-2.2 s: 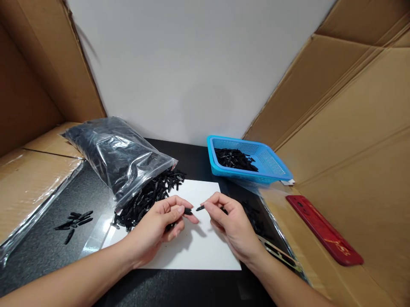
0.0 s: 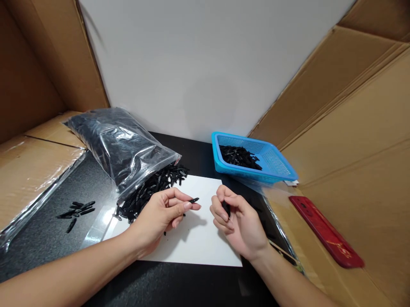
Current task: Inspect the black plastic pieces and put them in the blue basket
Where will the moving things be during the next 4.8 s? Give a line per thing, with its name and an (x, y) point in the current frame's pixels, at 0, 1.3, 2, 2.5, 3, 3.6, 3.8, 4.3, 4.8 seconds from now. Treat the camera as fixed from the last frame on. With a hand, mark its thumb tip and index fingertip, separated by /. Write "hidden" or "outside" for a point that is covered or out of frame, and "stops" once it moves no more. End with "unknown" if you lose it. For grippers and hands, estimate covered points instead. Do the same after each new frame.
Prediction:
black plastic piece: hidden (185, 212) (200, 204) (202, 202) (203, 201) hidden hidden hidden hidden
black plastic piece: hidden hidden (186, 210) (194, 207) (193, 200) (197, 205) (199, 206) stops
left hand: (195, 201)/(190, 202) (200, 215)/(199, 192) (191, 220)/(199, 198) (196, 207)/(194, 209) (195, 202)/(187, 207) (198, 207)/(190, 211) (198, 211)/(192, 213) (195, 216)/(195, 207) (202, 209)/(198, 209)
right hand: (220, 193)/(222, 202) (210, 200)/(212, 211) (205, 202)/(202, 208) (207, 200)/(203, 202) (205, 202)/(201, 199) (208, 197)/(210, 206) (200, 207)/(195, 205) (204, 202)/(204, 210) (204, 203)/(210, 216)

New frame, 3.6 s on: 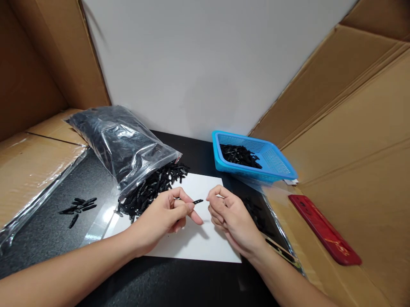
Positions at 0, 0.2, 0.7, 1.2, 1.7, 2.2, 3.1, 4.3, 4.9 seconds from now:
black plastic piece: (198, 201) (199, 203) (202, 201) (201, 202) (204, 202) (203, 203) (208, 202) (199, 204) (195, 211)
left hand: (198, 203)/(190, 207) (198, 207)/(192, 209) (196, 212)/(195, 203) (203, 205)/(199, 205) (202, 207)/(193, 216) (198, 196)/(197, 210) (193, 201)/(199, 203) (185, 215)/(193, 194) (203, 205)/(192, 218)
right hand: (208, 194)/(210, 203) (201, 204)/(196, 202) (204, 199)/(204, 207) (204, 199)/(210, 213) (206, 203)/(202, 203) (205, 204)/(200, 201) (212, 198)/(211, 204) (200, 207)/(194, 204) (198, 212)/(190, 212)

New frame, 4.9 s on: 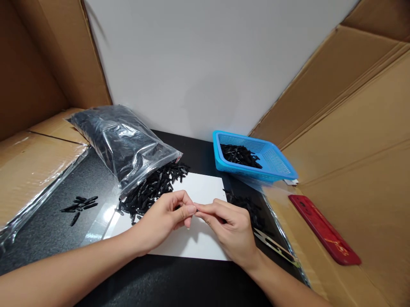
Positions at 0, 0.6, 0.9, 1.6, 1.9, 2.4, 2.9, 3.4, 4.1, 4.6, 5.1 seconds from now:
black plastic piece: (196, 210) (200, 210) (200, 210) (199, 214) (201, 210) (199, 206) (204, 203) hidden hidden hidden hidden
black plastic piece: hidden hidden hidden hidden hidden hidden hidden (192, 205) (199, 200) (203, 204) hidden
left hand: (204, 204)/(193, 217) (202, 205)/(195, 224) (199, 203)/(194, 225) (192, 220)/(198, 229) (193, 205)/(196, 217) (195, 203)/(193, 216) (193, 198)/(192, 194) (195, 195)/(192, 205) (187, 208)/(193, 194) (196, 198)/(193, 200) (198, 199)/(194, 202)
right hand: (198, 211)/(191, 211) (202, 208)/(196, 210) (204, 206)/(198, 210) (206, 209)/(196, 213) (204, 204)/(202, 212) (205, 203)/(206, 217) (208, 203)/(209, 215) (217, 190)/(221, 209) (205, 203)/(202, 204) (206, 198)/(209, 209) (215, 191)/(218, 203)

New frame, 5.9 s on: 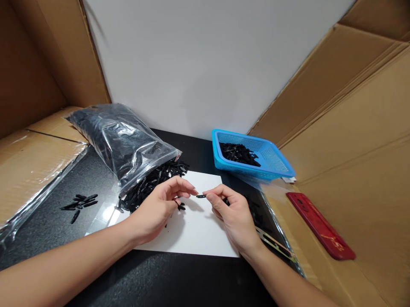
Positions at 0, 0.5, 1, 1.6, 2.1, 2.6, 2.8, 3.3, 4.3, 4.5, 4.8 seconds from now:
left hand: (180, 213)/(193, 193) (193, 195)/(192, 191) (199, 198)/(197, 211) (196, 199)/(200, 204) (194, 205)/(196, 210) (192, 199)/(194, 200) (195, 203)/(194, 205) (191, 201)/(193, 205) (185, 187)/(184, 190) (192, 188)/(190, 188) (198, 193)/(195, 206)
right hand: (206, 192)/(204, 198) (206, 193)/(206, 201) (201, 201)/(202, 208) (201, 199)/(206, 209) (200, 202)/(201, 209) (206, 196)/(209, 208) (204, 199)/(205, 208) (200, 201)/(200, 208) (206, 195)/(209, 206) (208, 194)/(212, 206) (202, 198)/(205, 205)

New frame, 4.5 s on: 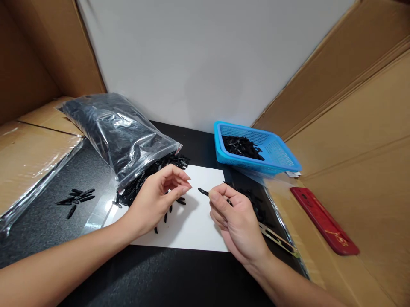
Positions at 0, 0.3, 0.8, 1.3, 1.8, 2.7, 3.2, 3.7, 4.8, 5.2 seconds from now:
black plastic piece: (203, 192) (198, 196) (197, 190) (187, 183) (188, 186) (188, 179) (192, 184) hidden hidden hidden
left hand: (192, 184)/(190, 184) (198, 189)/(196, 203) (200, 192)/(198, 203) (189, 188)/(186, 197) (189, 191)/(186, 201) (188, 180)/(187, 191) (192, 184)/(190, 199) (162, 157)/(166, 164) (169, 187)/(173, 164) (173, 155)/(176, 169)
right hand: (209, 191)/(213, 203) (202, 194)/(206, 202) (203, 192)/(195, 191) (193, 188)/(187, 194) (194, 190)/(190, 197) (193, 184)/(192, 190) (199, 171)/(199, 181) (242, 133)/(245, 137) (170, 178)/(166, 169) (186, 168)/(182, 173)

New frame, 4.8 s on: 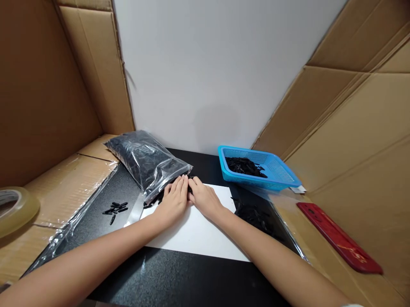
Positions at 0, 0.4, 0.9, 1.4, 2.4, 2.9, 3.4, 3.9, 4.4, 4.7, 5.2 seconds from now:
handful of black plastic pieces: hidden (195, 184) (189, 200) (184, 193) (193, 198) (195, 203) (198, 205) (197, 202) (191, 195) stops
left hand: (188, 198)/(190, 181) (193, 172)/(194, 182) (192, 188)/(198, 193) (191, 176)/(190, 187) (204, 202)/(200, 207) (207, 204)/(206, 214) (212, 212)/(208, 213) (213, 207)/(205, 209) (207, 193)/(205, 198) (207, 194)/(205, 200) (208, 195)/(206, 201)
right hand: (188, 192)/(184, 185) (201, 182)/(198, 186) (195, 196)/(190, 193) (198, 202)/(190, 194) (203, 200)/(194, 194) (205, 196)/(202, 200) (208, 199)/(201, 198) (210, 197)/(208, 200) (210, 194)/(210, 195) (212, 195)/(210, 198) (211, 197)/(207, 195)

